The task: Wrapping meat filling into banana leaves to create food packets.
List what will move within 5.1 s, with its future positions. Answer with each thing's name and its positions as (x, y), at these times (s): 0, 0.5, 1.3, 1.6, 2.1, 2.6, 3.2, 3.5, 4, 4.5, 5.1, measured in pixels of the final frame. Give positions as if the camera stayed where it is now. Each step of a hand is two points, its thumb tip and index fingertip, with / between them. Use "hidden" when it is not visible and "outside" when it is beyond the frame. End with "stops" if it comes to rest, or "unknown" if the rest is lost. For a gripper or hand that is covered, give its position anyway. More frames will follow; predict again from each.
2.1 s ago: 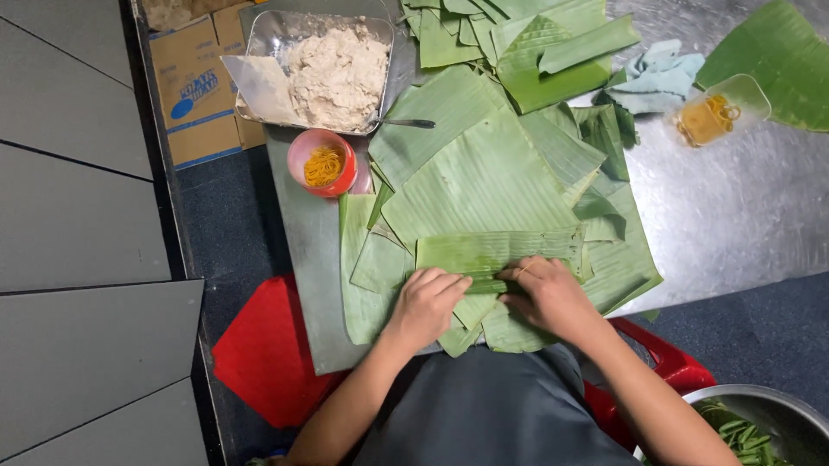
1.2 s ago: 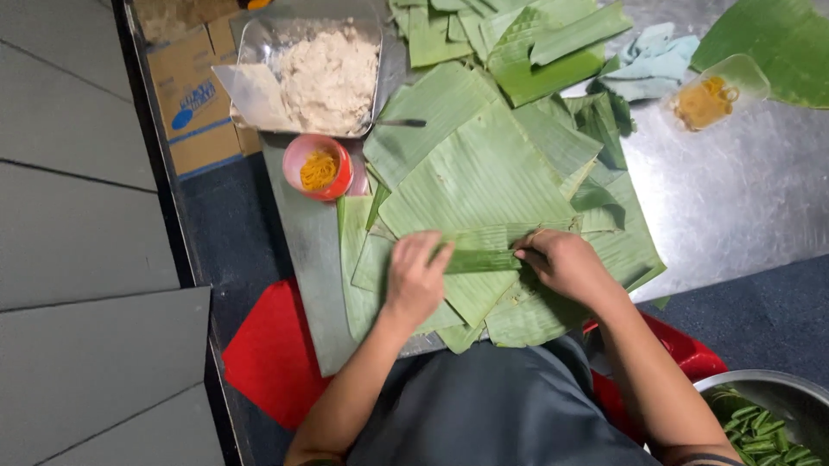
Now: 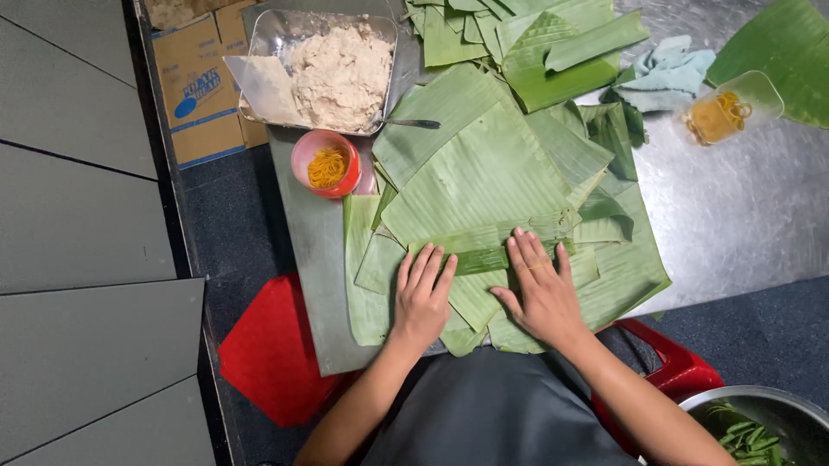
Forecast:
left hand: (441, 276)/(454, 258) (452, 277)/(458, 256) (540, 314)/(503, 243) (534, 312)/(499, 242) (524, 312)/(503, 245) (518, 307)/(488, 246) (481, 298)/(446, 246) (523, 307)/(480, 242) (514, 304)/(476, 241) (476, 295)/(436, 242) (530, 326)/(491, 248)

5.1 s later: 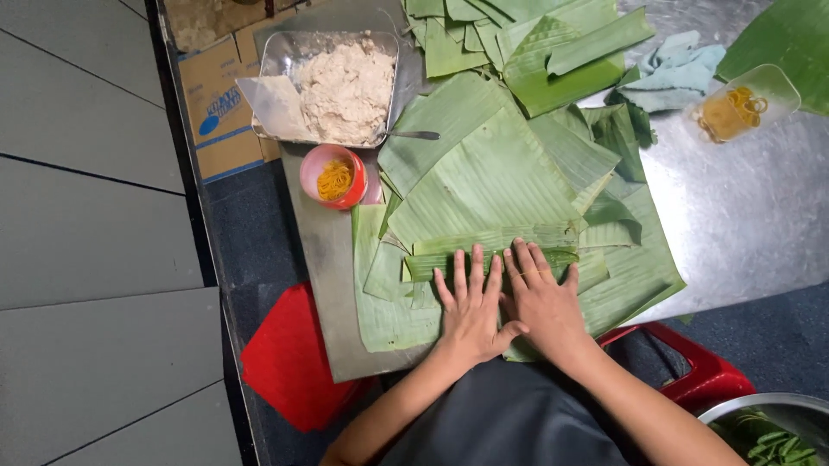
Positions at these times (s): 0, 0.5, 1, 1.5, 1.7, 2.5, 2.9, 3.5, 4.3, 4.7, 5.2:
small rolled banana leaf with filling: (494, 258) (493, 256) (489, 254) (486, 256) (484, 254) (482, 260) (492, 273) (513, 283) (510, 288) (509, 296) (530, 289)
large banana leaf wrapper: (484, 198) (484, 198) (484, 198) (484, 198) (484, 198) (484, 198) (484, 198) (484, 198) (484, 198) (493, 226) (497, 215)
left hand: (534, 335)/(495, 257) (503, 311)/(478, 253) (483, 298)/(460, 249) (446, 284)/(432, 246) (422, 279)/(427, 244) (420, 268)/(429, 259) (433, 287)/(436, 275) (453, 313)/(448, 287) (474, 335)/(481, 312) (491, 337)/(495, 344) (500, 276)/(493, 281)
right hand: (504, 299)/(507, 255) (499, 297)/(507, 254) (499, 297)/(506, 255) (498, 280)/(502, 254) (506, 264)/(505, 255) (515, 264)/(504, 262) (530, 273)/(515, 270) (455, 337)/(458, 286) (517, 316)/(523, 289) (529, 302)/(529, 280) (530, 299)/(533, 284)

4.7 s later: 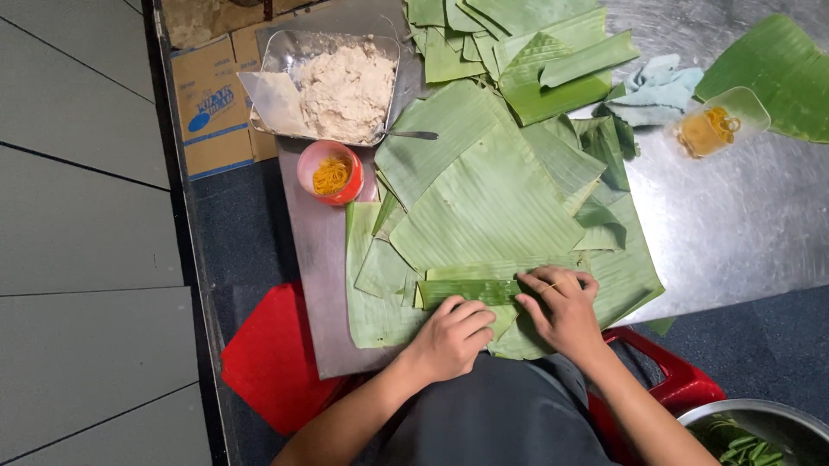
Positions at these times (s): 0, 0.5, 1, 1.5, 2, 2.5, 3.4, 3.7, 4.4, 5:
small rolled banana leaf with filling: (499, 290) (519, 285) (509, 286) hidden hidden hidden hidden hidden hidden hidden
large banana leaf wrapper: (486, 220) (501, 214) (501, 213) (491, 214) (488, 220) (489, 228) (458, 226) (462, 227) (446, 227) (436, 229)
left hand: (481, 328)/(485, 335) (490, 271)/(484, 276) (489, 281)/(489, 277) (468, 256)/(473, 258) (464, 261)/(468, 259) (458, 261)/(463, 257) (458, 267)/(462, 259) (455, 275)/(456, 247) (483, 281)/(490, 263) (482, 282)/(485, 266)
right hand: (518, 297)/(519, 276) (519, 296)/(522, 281) (498, 302)/(495, 288) (493, 266)/(500, 240) (510, 297)/(512, 287) (520, 249)/(523, 268) (509, 260)/(508, 246) (490, 281)/(496, 246) (490, 289)/(483, 254) (476, 234)/(484, 186)

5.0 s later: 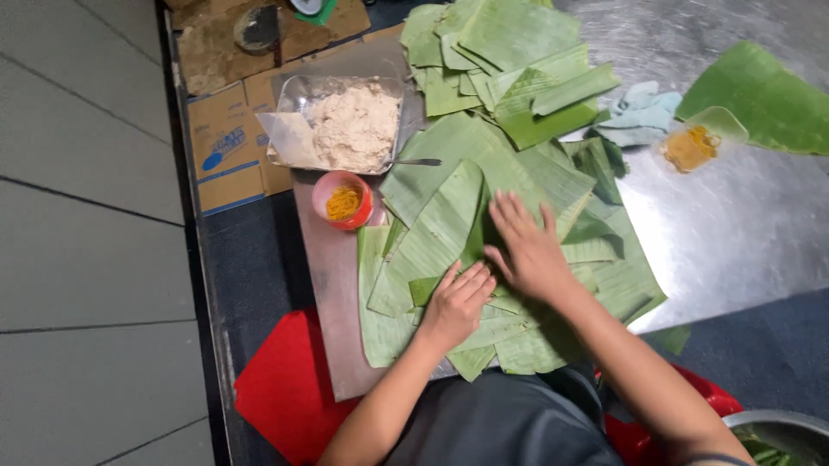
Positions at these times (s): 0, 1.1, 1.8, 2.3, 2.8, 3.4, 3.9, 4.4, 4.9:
large banana leaf wrapper: (447, 243) (447, 241) (448, 237) (449, 242) (460, 233) (465, 233) (461, 235) (463, 236) (469, 238)
left hand: (492, 295)/(494, 281) (464, 307)/(469, 279) (461, 306)/(465, 280) (434, 310)/(449, 304) (440, 274)/(441, 299) (447, 288)/(443, 275) (454, 303)/(454, 276) (450, 307)/(465, 279) (448, 301)/(462, 285)
right hand: (484, 250)/(489, 205) (491, 308)/(466, 285) (477, 319)/(464, 281) (476, 326)/(465, 281) (475, 326)/(466, 280) (477, 320)/(464, 283) (481, 319)/(468, 286) (491, 304)/(475, 280) (487, 295)/(478, 285)

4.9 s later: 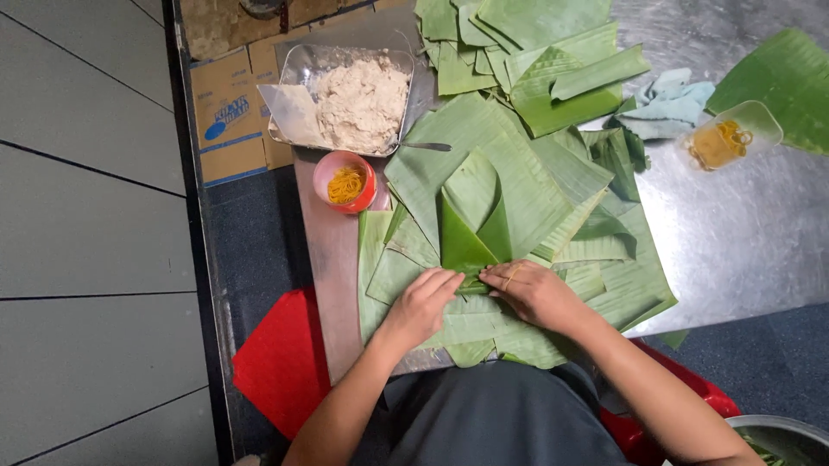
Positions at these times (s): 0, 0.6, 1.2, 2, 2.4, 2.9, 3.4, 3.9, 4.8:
large banana leaf wrapper: (474, 229) (475, 228) (488, 218) (485, 260) (483, 256) (482, 264) (482, 277) (485, 277) (485, 265)
left hand: (448, 292)/(464, 276) (451, 247)/(456, 240) (465, 273)/(479, 256) (458, 314)/(472, 301) (448, 284)/(466, 278) (457, 273)/(473, 263) (446, 323)/(477, 290) (481, 302)/(479, 278) (470, 296)/(483, 266)
right hand: (489, 290)/(480, 279) (493, 247)/(481, 236) (485, 289)/(479, 254) (512, 319)/(486, 294) (505, 289)/(498, 275) (506, 284)/(487, 268) (520, 301)/(489, 274) (507, 290)/(493, 278) (510, 284)/(492, 256)

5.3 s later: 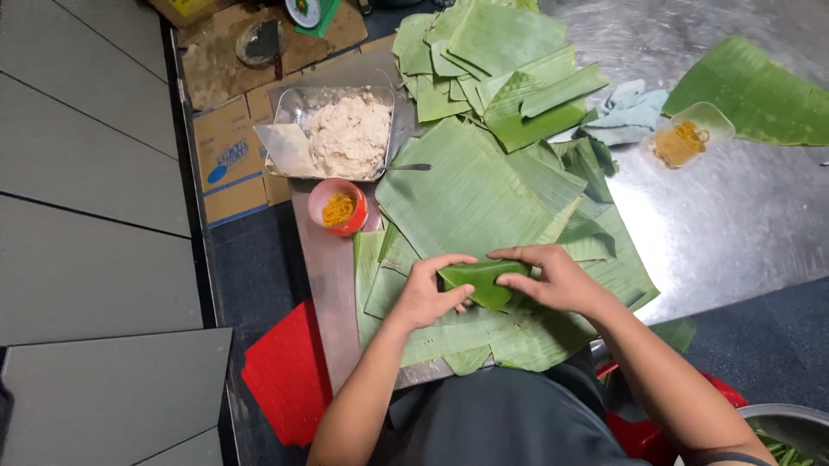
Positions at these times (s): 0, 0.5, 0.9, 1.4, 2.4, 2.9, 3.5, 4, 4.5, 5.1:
large banana leaf wrapper: (484, 281) (488, 300) (493, 302) (487, 306) (469, 289) (492, 307) (470, 288) stops
yellow rubber band: hidden hidden hidden hidden (551, 293) (506, 305) (474, 285) (475, 284) (476, 286) hidden
left hand: (471, 290)/(475, 261) (472, 313)/(473, 270) (471, 319)/(458, 260) (461, 307)/(468, 298) (450, 280)/(433, 296) (473, 291)/(454, 303) (468, 292)/(438, 282) (458, 287)/(454, 271) (460, 292)/(453, 271) (485, 319)/(474, 274)
right hand: (499, 281)/(491, 259) (494, 315)/(499, 303) (495, 288)/(503, 287) (496, 311)/(483, 300) (528, 296)/(539, 284) (486, 339)/(494, 284) (474, 289)/(483, 257) (500, 260)/(485, 242) (501, 266)/(495, 257) (478, 302)/(475, 263)

